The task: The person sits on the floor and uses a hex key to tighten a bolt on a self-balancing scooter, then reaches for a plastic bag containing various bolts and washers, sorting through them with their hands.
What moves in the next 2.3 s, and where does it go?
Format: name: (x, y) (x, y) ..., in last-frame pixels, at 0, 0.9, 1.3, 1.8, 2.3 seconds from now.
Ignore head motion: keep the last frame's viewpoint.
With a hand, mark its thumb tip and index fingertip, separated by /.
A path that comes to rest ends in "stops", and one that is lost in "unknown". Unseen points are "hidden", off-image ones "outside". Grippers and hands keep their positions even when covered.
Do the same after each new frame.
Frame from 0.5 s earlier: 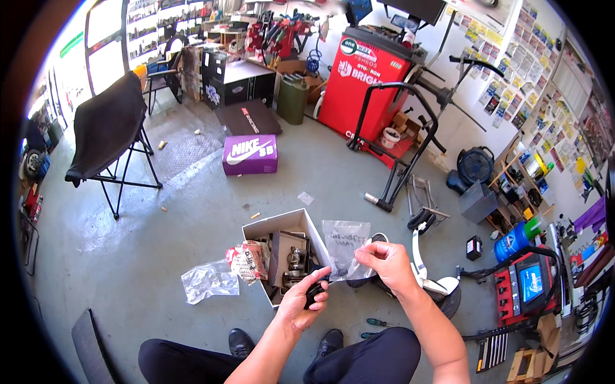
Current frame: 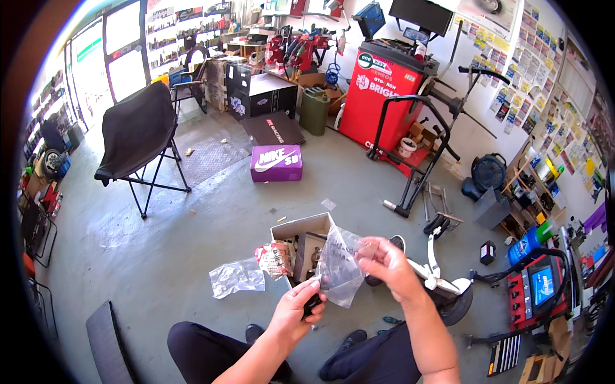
clear plastic bag with handwriting: (341, 264) (344, 275) (324, 280) (342, 282) (316, 302)
small black part: (311, 304) (298, 312) (296, 318) (301, 312) (307, 319)
left hand: (316, 283)/(324, 281) (299, 293)/(310, 293) (298, 293)/(312, 295) (301, 295)/(312, 298) (311, 300)/(315, 305)
right hand: (360, 262)/(359, 246) (351, 264)/(351, 270) (349, 267)/(342, 266) (337, 290)/(353, 285) (319, 297)/(318, 293)

